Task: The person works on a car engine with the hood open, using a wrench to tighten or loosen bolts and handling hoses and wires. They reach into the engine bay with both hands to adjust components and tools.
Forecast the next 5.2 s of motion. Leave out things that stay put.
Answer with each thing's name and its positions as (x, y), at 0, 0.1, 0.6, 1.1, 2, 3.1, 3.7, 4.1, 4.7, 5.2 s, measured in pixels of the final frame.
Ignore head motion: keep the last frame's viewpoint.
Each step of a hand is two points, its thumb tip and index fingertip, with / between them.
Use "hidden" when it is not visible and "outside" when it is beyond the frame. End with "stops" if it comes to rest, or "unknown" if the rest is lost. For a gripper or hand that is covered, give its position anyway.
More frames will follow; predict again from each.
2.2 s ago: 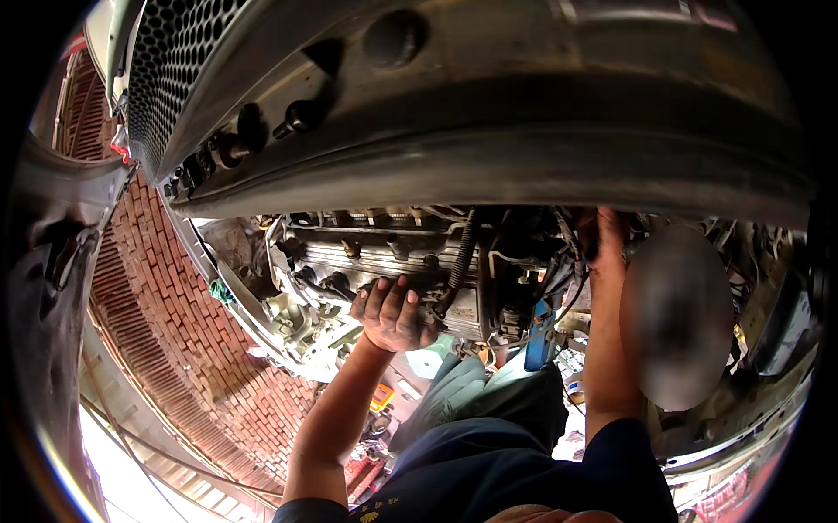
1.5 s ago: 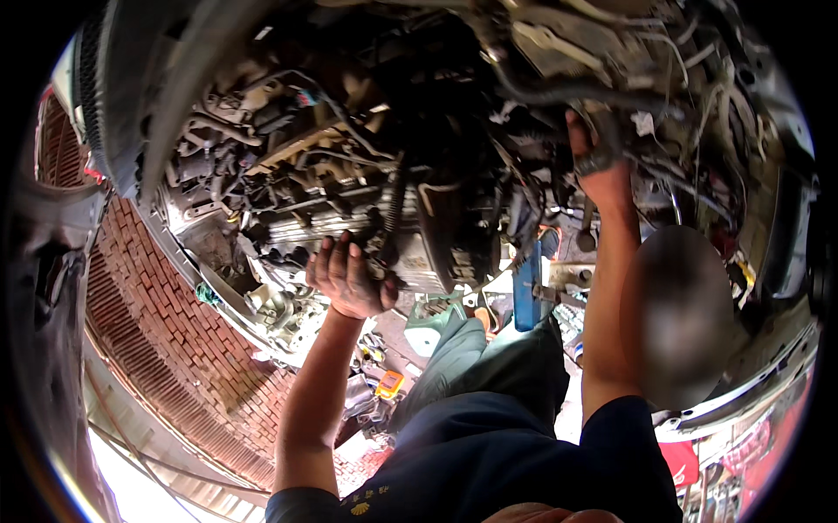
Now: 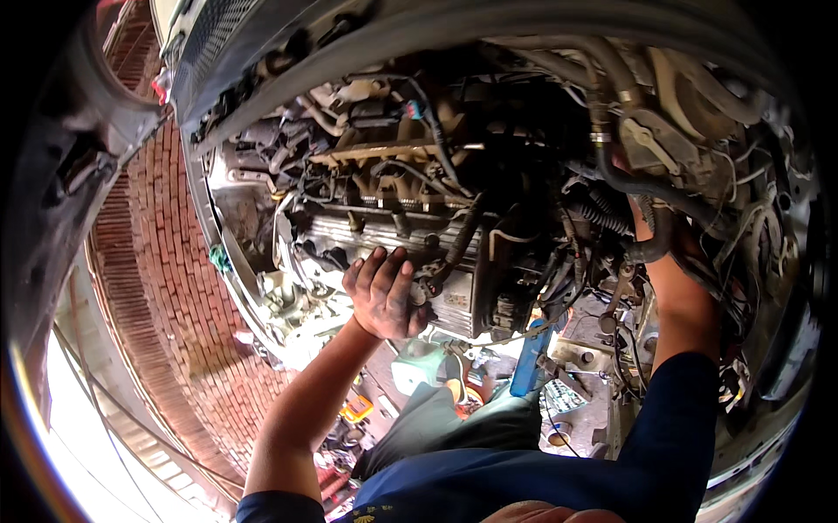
left hand: (424, 308)/(404, 258) (424, 308)/(405, 258) (419, 308)/(399, 259) (417, 304)/(399, 256) (410, 303)/(386, 254) (422, 307)/(406, 261) (427, 299)/(416, 254) stops
right hand: (601, 129)/(603, 115) (600, 130)/(602, 116) (587, 133)/(590, 118) (582, 142)/(585, 127) (579, 154)/(585, 137) (590, 141)/(597, 125) (607, 210)/(612, 195) (588, 193)/(571, 184) (584, 193)/(577, 180) (624, 191)/(619, 173)

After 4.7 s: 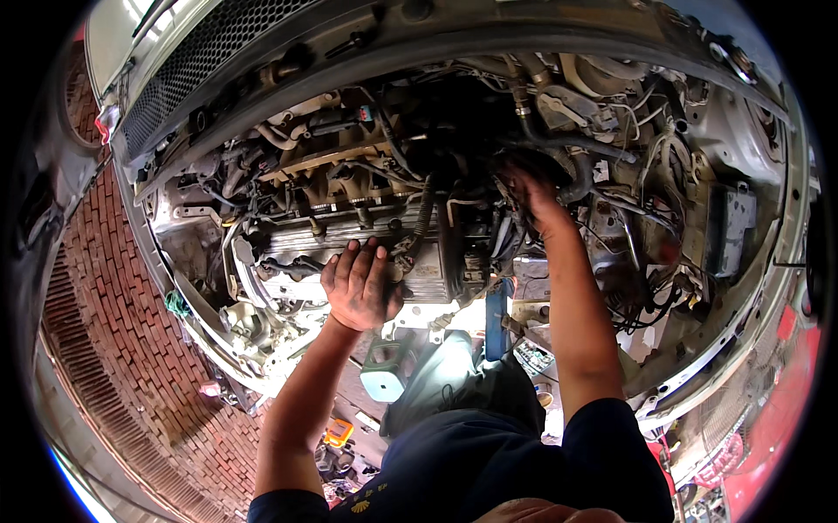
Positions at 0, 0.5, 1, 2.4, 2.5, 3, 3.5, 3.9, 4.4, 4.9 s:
right hand: (512, 163)/(503, 153) (547, 155)/(539, 141) (533, 159)/(511, 151) (519, 163)/(493, 160) (525, 161)/(492, 157) (528, 173)/(522, 162) (516, 237)/(525, 209) (529, 262)/(533, 230) (486, 290)/(504, 270) (496, 282)/(475, 291)

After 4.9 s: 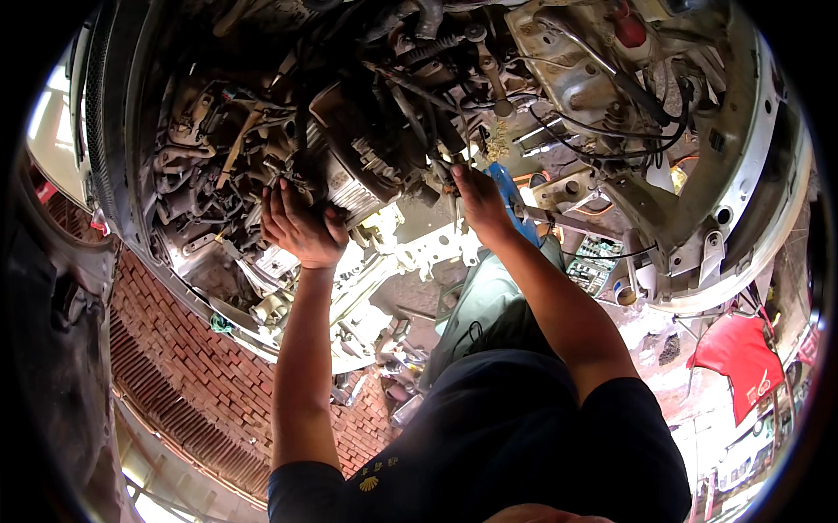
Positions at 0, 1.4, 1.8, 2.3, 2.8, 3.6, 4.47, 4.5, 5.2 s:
grey sleeved cable with connector: (453, 196) (469, 271) (453, 251) (370, 335) (317, 384) (336, 296) (339, 286) (338, 287) (372, 280)
thin dark wire with black plug: (465, 137) (490, 134) (495, 137) (511, 194) (504, 193) (480, 209) (494, 192) (493, 192) (508, 179)
left hand: (331, 207)/(282, 179) (324, 216)/(272, 206) (475, 287)/(485, 276) (394, 342)/(427, 310) (343, 342)/(367, 317) (333, 270)/(338, 254) (341, 264)/(349, 249) (341, 265)/(349, 249) (385, 298)/(394, 285)
right hand: (457, 166)/(451, 188) (500, 146)/(487, 149) (496, 152)/(491, 151) (519, 216)/(506, 211) (511, 214)/(517, 188) (494, 239)/(482, 213) (508, 225)/(495, 198) (509, 224)/(496, 197) (509, 198)/(499, 189)

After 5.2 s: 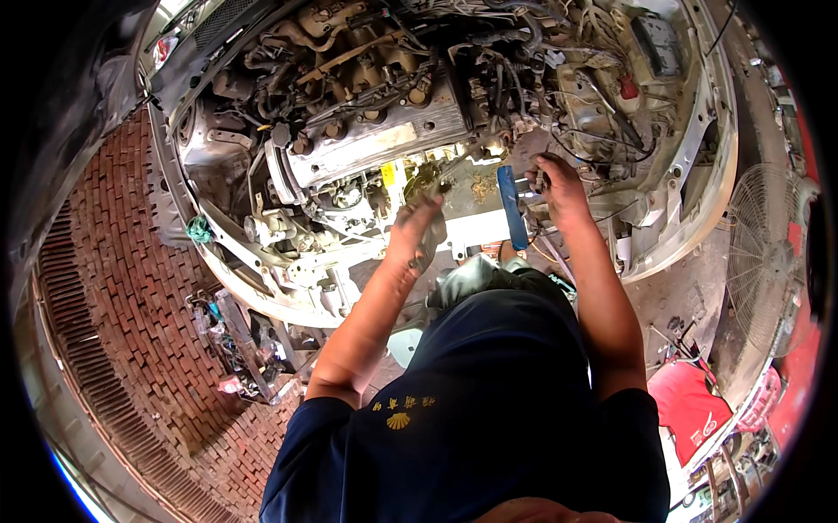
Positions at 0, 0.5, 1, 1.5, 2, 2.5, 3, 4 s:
grey sleeved cable with connector: (452, 167) (479, 196) (479, 199) (472, 196) (472, 195) (462, 187) hidden hidden
thin dark wire with black plug: (546, 146) (525, 122) (534, 132) (533, 135) (536, 136) (512, 138) (498, 135) (477, 140)
left hand: (435, 207)/(442, 201) (464, 255)/(469, 251) (460, 249)/(460, 246) (457, 248)/(453, 258) (454, 248)/(451, 252) (449, 243)/(437, 230) (419, 121)/(412, 101) (426, 103)/(397, 78)
right hand: (545, 157)/(536, 154) (503, 147)/(506, 146) (527, 158)/(537, 139) (505, 157)/(521, 145) (507, 148)/(511, 147) (487, 157)/(489, 151) (478, 153)/(478, 145) (458, 148)/(455, 149)

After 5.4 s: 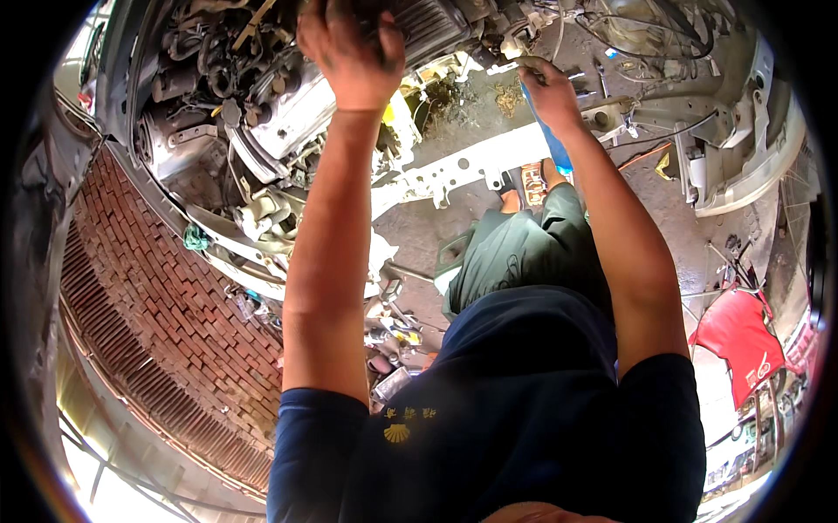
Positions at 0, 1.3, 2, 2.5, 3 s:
left hand: (382, 19)/outside (419, 246)/(421, 236) (429, 238)/(432, 229) (451, 229)/(455, 222) (446, 269)/(448, 266)
right hand: (521, 70)/(521, 63) (559, 129)/(559, 115) (581, 115)/(579, 104) (592, 108)/(591, 96) (560, 52)/(555, 46)

